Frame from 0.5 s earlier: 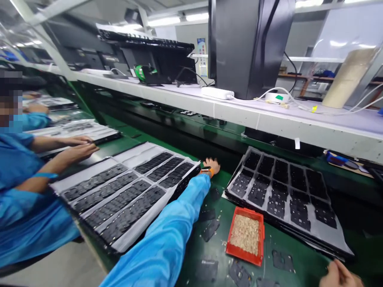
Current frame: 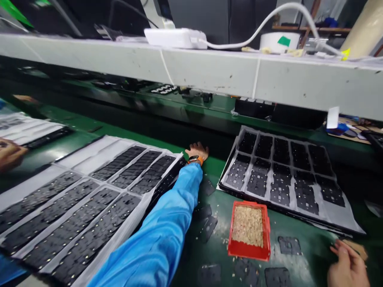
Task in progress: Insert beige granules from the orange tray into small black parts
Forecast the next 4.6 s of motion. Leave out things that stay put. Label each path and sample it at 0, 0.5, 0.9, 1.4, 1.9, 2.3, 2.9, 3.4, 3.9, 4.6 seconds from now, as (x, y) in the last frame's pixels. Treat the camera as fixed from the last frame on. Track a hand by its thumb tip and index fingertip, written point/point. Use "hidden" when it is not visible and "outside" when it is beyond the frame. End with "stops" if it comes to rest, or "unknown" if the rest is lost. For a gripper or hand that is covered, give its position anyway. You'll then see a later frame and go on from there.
small black plastic plate: hidden hidden (208, 190) (230, 229) (220, 229) (217, 233) (209, 248) (204, 240) (198, 237) (198, 238)
left hand: (152, 149)/(146, 146) (156, 153)/(152, 150) (159, 177)/(153, 178) (164, 203)/(162, 193) (144, 207)/(151, 207) (151, 229)/(155, 227) (139, 221)/(157, 219) (148, 230)/(152, 215) (146, 226)/(145, 218) (146, 227)/(150, 217)

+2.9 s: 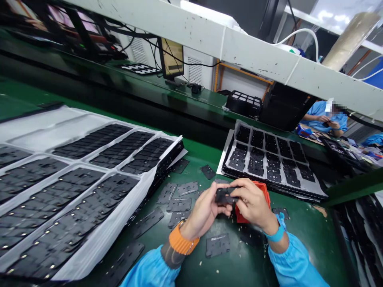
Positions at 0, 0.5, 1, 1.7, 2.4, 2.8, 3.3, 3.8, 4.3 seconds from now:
small black plastic plate: (226, 196) (222, 192) (217, 191) (216, 192) (225, 194) (226, 194) (219, 193) (221, 197) (228, 193)
left hand: (165, 186)/(175, 188) (173, 194)/(169, 186) (168, 192)/(163, 188) (167, 193)/(166, 188) (172, 194)/(171, 187) (175, 198)/(174, 188) unknown
right hand: (184, 197)/(175, 198) (180, 196)/(176, 193) (177, 199)/(171, 199) (173, 203)/(170, 204) (200, 195)/(195, 197) (187, 198)/(182, 199) (172, 207)/(162, 201) (171, 209)/(163, 207) (197, 189)/(192, 191)

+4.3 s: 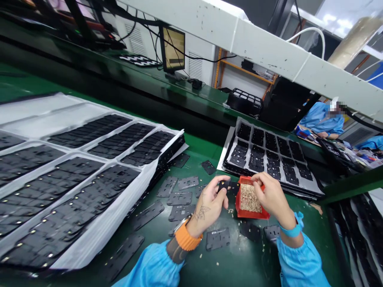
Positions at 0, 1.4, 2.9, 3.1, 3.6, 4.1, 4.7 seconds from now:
small black plastic plate: (229, 188) (231, 194) (232, 192) (230, 193) (226, 188) (230, 204) (233, 205)
left hand: (172, 189)/(174, 180) (174, 190)/(173, 181) (173, 189)/(175, 188) (172, 186)/(173, 191) (170, 191)/(170, 180) (175, 195)/(176, 184) (177, 197)/(179, 187)
right hand: (199, 184)/(194, 185) (192, 189)/(189, 186) (183, 188)/(185, 197) (180, 192)/(185, 200) (179, 196)/(174, 197) (184, 203)/(185, 210) (185, 194)/(180, 198)

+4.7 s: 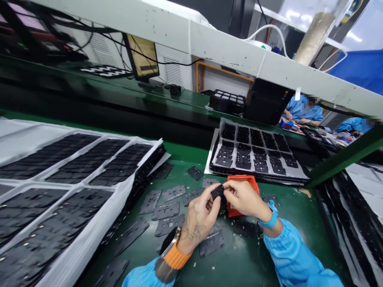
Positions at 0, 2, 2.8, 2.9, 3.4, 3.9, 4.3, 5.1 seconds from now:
small black plastic plate: (218, 194) (217, 186) (209, 177) (201, 175) (201, 180) (201, 180) (202, 181) (214, 187)
left hand: (162, 197)/(165, 186) (156, 184)/(156, 188) (165, 201)/(161, 195) (160, 195)/(156, 191) (151, 190)/(155, 184) (151, 191)/(154, 184) (151, 190)/(153, 186) (162, 198)/(168, 187)

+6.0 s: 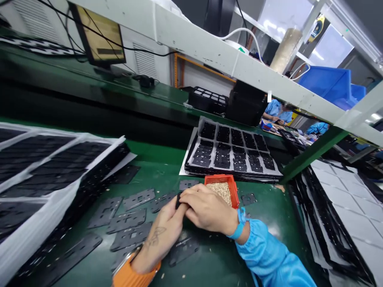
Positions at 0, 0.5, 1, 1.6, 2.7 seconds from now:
small black plastic plate: (179, 199) (188, 182) (187, 184) (181, 183) (184, 176)
left hand: (134, 201)/(137, 197) (134, 197)/(140, 191) (134, 196)/(139, 191) (131, 199)/(137, 196) (128, 192)/(133, 187)
right hand: (128, 210)/(122, 206) (133, 206)/(125, 203) (147, 194)/(140, 196) (129, 209)/(112, 207) (163, 181)/(158, 183)

